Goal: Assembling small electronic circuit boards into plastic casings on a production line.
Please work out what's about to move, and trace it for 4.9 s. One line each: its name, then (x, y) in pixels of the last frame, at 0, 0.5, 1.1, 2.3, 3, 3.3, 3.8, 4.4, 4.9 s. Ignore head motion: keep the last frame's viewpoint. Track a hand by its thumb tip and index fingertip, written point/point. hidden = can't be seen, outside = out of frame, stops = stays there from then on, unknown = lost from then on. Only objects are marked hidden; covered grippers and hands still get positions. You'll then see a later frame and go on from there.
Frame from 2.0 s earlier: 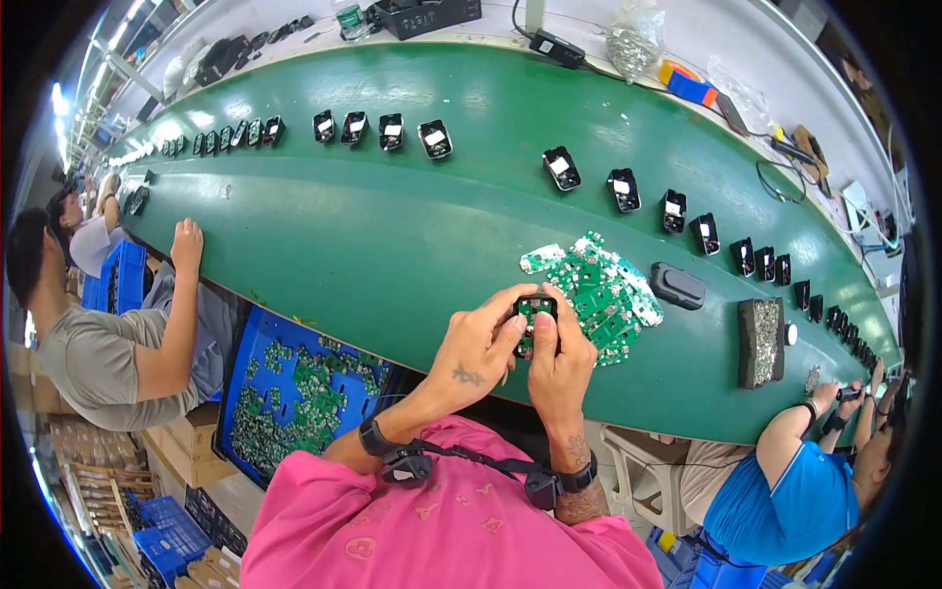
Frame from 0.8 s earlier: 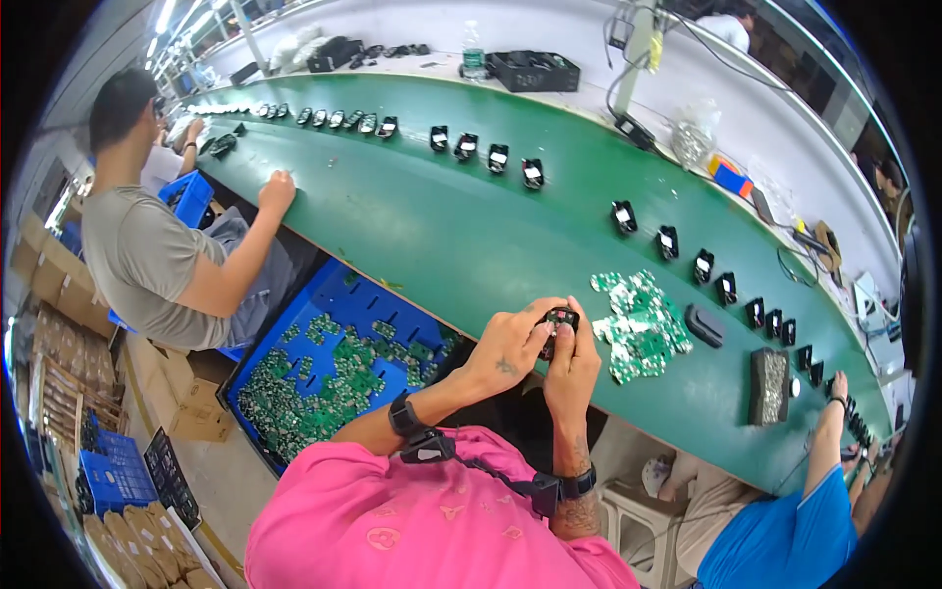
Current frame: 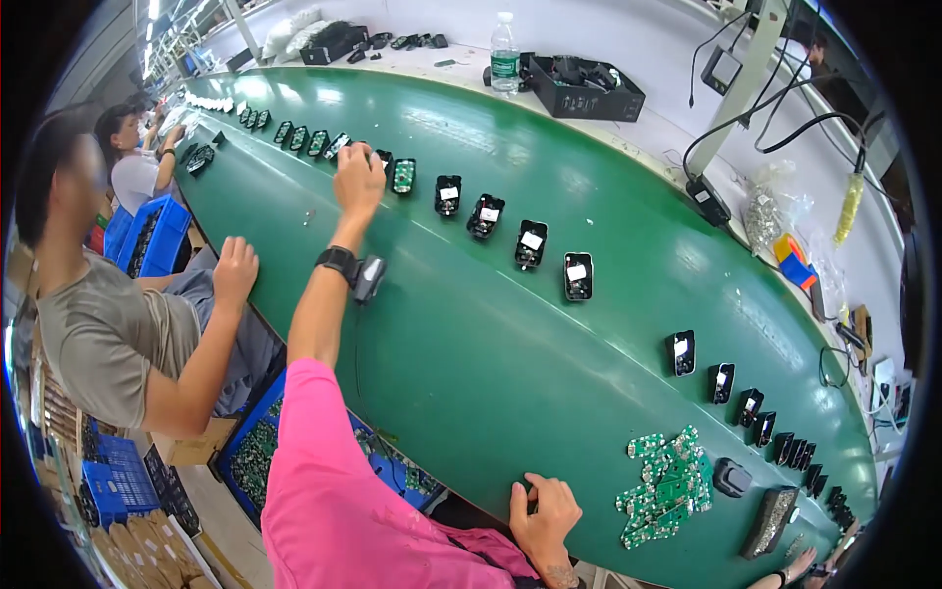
black plastic casing: (380, 163) (348, 204) (546, 437) (546, 437) (546, 437) (546, 437) (560, 452) (568, 470) (572, 477)
green circuit board: hidden hidden (617, 437) (534, 465) (530, 463) (536, 451) (552, 458) (566, 486) (565, 499)
left hand: (384, 158)/(373, 147) (349, 217)/(325, 202) (523, 480)/(507, 443) (485, 439)/(492, 436) (488, 438)/(494, 433) (520, 446)/(534, 404) (546, 465)/(566, 425) (551, 494)/(569, 452) (547, 501)/(570, 463)
right hand: (521, 485)/(530, 478) (534, 475)/(542, 466) (617, 450)/(623, 436) (556, 468)/(552, 477) (552, 464)/(548, 475) (555, 450)/(552, 455) (580, 462)/(582, 458) (572, 503)/(572, 503) (570, 513)/(574, 516)

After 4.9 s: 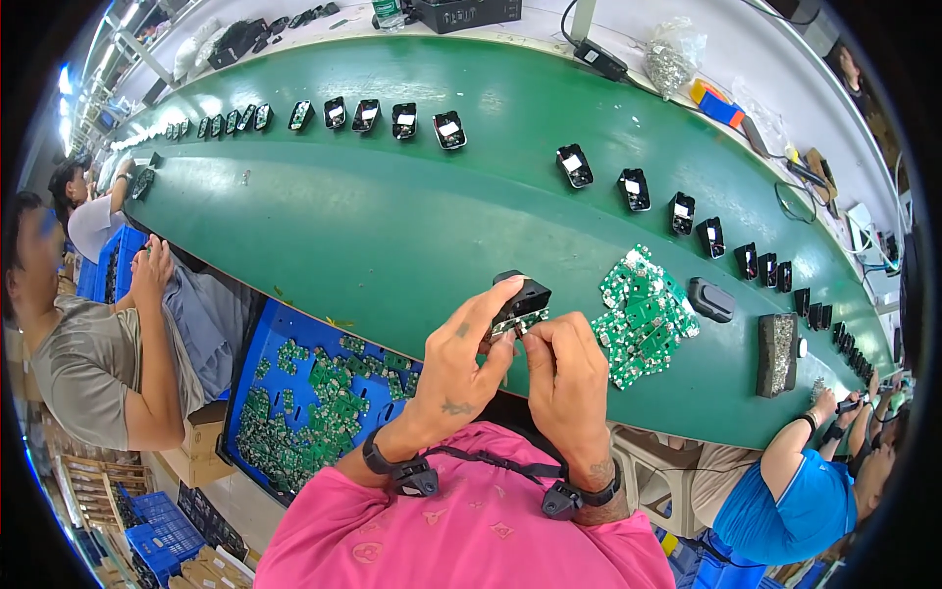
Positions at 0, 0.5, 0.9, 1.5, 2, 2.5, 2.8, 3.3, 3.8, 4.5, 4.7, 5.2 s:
black plastic casing: (520, 299) (525, 302) (525, 305) (525, 309) (531, 313) (534, 314) (532, 319) (529, 308) (551, 318) (576, 323) (577, 322) (562, 340)
green circuit board: (520, 322) (523, 328) (524, 332) (526, 339) (528, 347) (532, 350) (536, 352) (528, 343) (559, 349) (571, 368) (573, 366) (566, 343)
left hand: (504, 334)/(509, 280) (503, 338)/(517, 284) (502, 341)/(520, 289) (505, 346)/(524, 294) (509, 351)/(521, 290) (514, 352)/(531, 294) (513, 356)/(537, 304) (517, 351)/(516, 273) (537, 355)/(540, 286) (532, 350)/(564, 297) (531, 345)/(567, 294) (537, 356)/(543, 297)
right hand: (531, 339)/(536, 341) (534, 342)/(538, 342) (533, 344)/(535, 343) (533, 350)/(535, 349) (540, 355)/(543, 353) (542, 356)/(543, 353) (538, 358)/(540, 355) (557, 337)/(560, 342) (571, 347)/(565, 355) (568, 343)/(576, 354) (569, 336)/(575, 348) (569, 325)/(575, 332)

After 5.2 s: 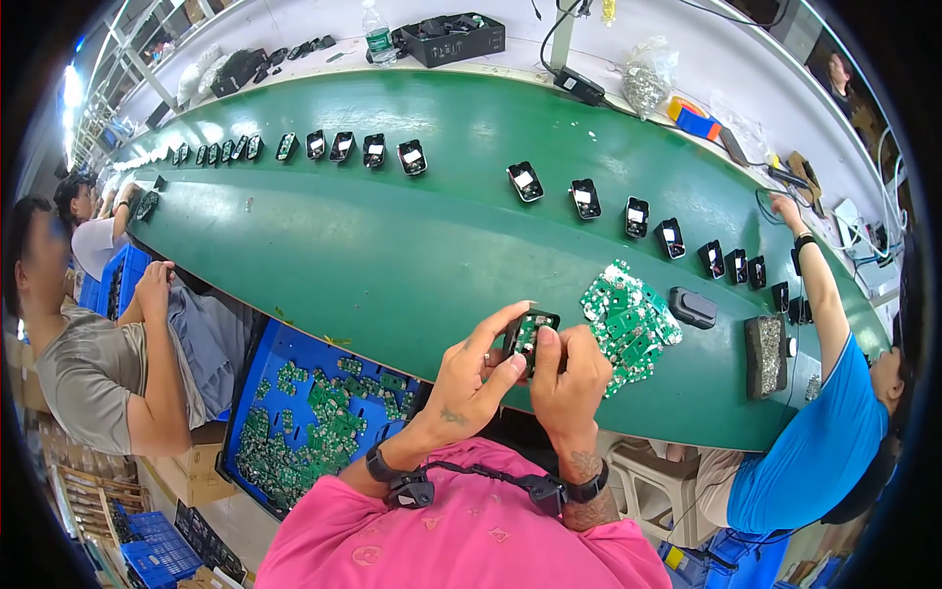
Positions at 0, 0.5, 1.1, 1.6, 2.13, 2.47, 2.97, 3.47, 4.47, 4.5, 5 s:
black plastic casing: (531, 340) (531, 337) (408, 249) (267, 154) (261, 152) stops
green circuit board: (531, 339) (530, 339) (409, 247) (266, 152) (261, 150) stops
black plastic casing: (315, 146) (315, 146) (315, 146) (315, 146) (297, 152) (289, 178) (500, 322) (511, 321) stops
green circuit board: hidden hidden hidden hidden hidden hidden hidden (525, 373) (519, 363) (519, 362) (516, 347)
left hand: (516, 361)/(521, 308) (516, 342)/(517, 310) (396, 240)/(400, 226) (259, 154)/(255, 151) (296, 170)/(297, 134) (292, 197)/(281, 169) (492, 359)/(496, 300) (512, 415)/(517, 362) (470, 376)/(471, 366) (470, 376)/(472, 365) (488, 360)/(491, 344)
right hand: (545, 332)/(552, 339) (543, 331)/(551, 301) (459, 293)/(477, 266) (452, 333)/(461, 309) (429, 328)/(439, 305) (530, 304)/(539, 297) (604, 306)/(612, 284) (533, 383)/(540, 370) (539, 365)/(542, 358) (538, 364)/(542, 358) (534, 356)/(537, 351)

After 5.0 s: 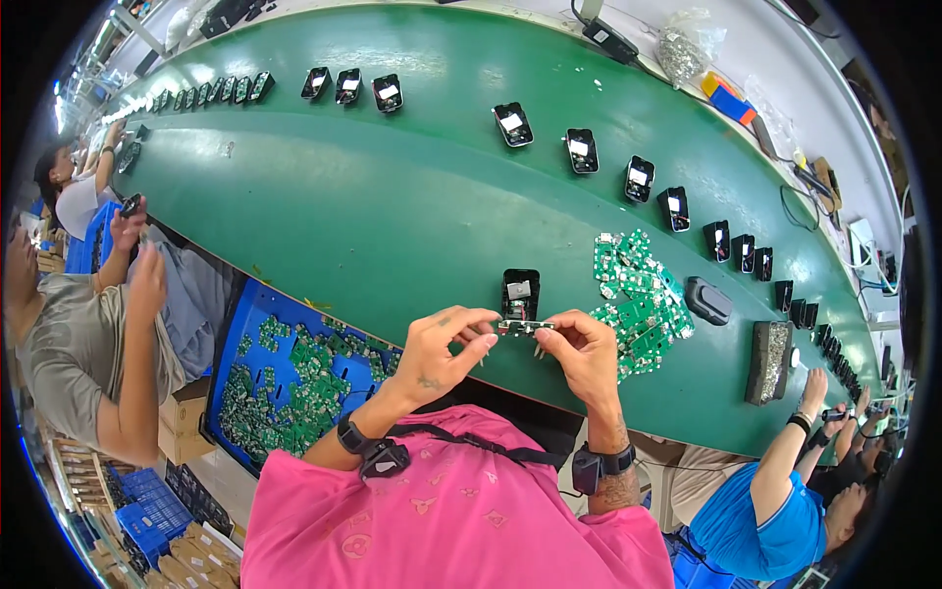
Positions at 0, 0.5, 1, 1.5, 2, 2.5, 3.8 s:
black plastic casing: (520, 294) (520, 294) (522, 292) (539, 299) (541, 290) (530, 295) (541, 309)
green circuit board: (521, 325) (526, 311) (516, 294) (516, 314) (540, 320) (541, 326) (542, 328)
left hand: (489, 339)/(493, 320) (489, 321)/(490, 290) (514, 311)/(518, 270) (526, 327)/(539, 272) (521, 328)/(533, 275) (516, 326)/(550, 289) (539, 341)/(544, 278)
right hand: (539, 335)/(543, 330) (538, 321)/(542, 317) (532, 307)/(541, 295) (534, 322)/(533, 315) (551, 333)/(551, 332) (550, 336)/(549, 334) (564, 332)/(563, 338)

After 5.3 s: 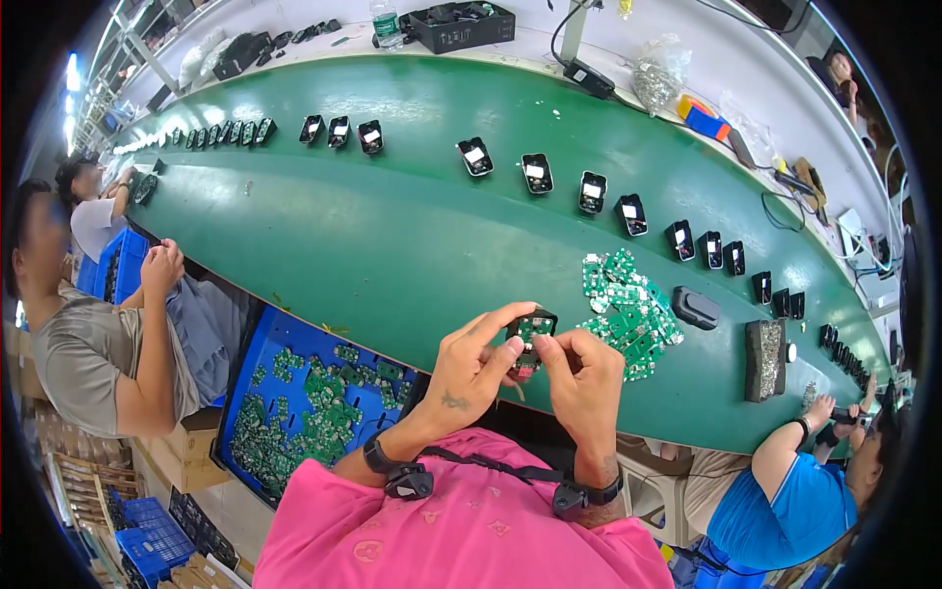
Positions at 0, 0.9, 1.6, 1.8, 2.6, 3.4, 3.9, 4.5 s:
black plastic casing: (531, 336) (453, 229) (385, 130) stops
green circuit board: (530, 337) (453, 229) (385, 128) stops
black plastic casing: (339, 133) (339, 133) (339, 133) (324, 139) (490, 307) (490, 307) (490, 307) (502, 313)
green circuit board: hidden hidden hidden hidden (582, 337) (486, 370) (493, 326) (500, 316)
left hand: (516, 341)/(525, 305) (446, 225)/(450, 208) (327, 144)/(339, 95) (323, 154)/(330, 123) (480, 367)/(464, 287) (475, 372)/(476, 361) (472, 319)/(476, 286) (498, 322)/(505, 292)
right hand: (539, 337)/(553, 355) (494, 305)/(510, 283) (482, 328)/(489, 320) (475, 325)/(483, 319) (594, 354)/(592, 329) (499, 380)/(504, 372) (512, 330)/(518, 326) (515, 315)/(526, 306)

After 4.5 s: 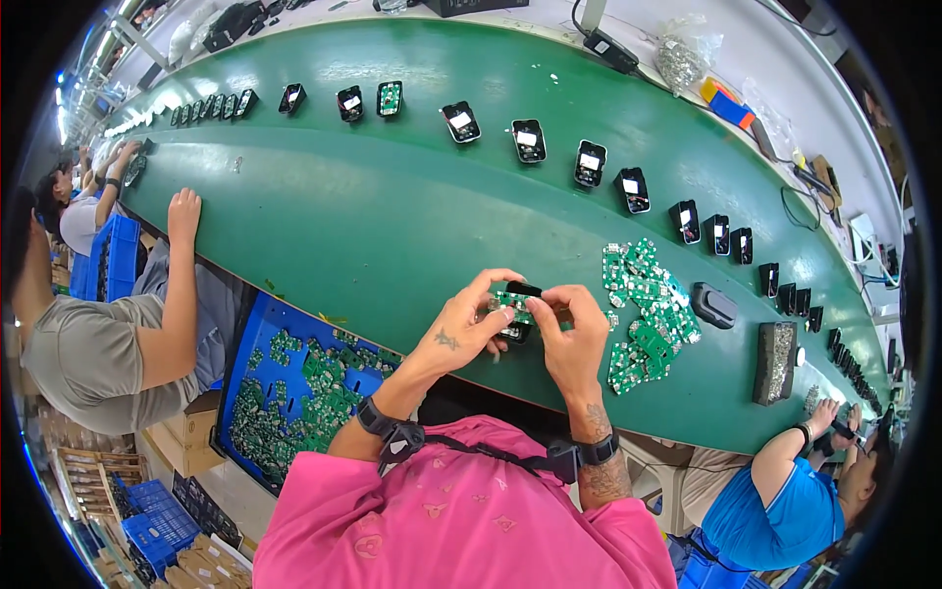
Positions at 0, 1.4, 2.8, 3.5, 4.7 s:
black plastic casing: (518, 309) (541, 307) (562, 310) (556, 317) (562, 358)
green circuit board: (512, 306) (536, 316) (556, 326) (567, 324) (565, 348)
left hand: (510, 313)/(518, 280) (527, 328)/(530, 275) (531, 339)/(548, 288) (531, 343)/(563, 306) (561, 370)/(575, 311)
right hand: (529, 306)/(541, 297) (549, 342)/(559, 326) (564, 345)/(568, 340) (560, 342)/(561, 341) (586, 340)/(575, 350)

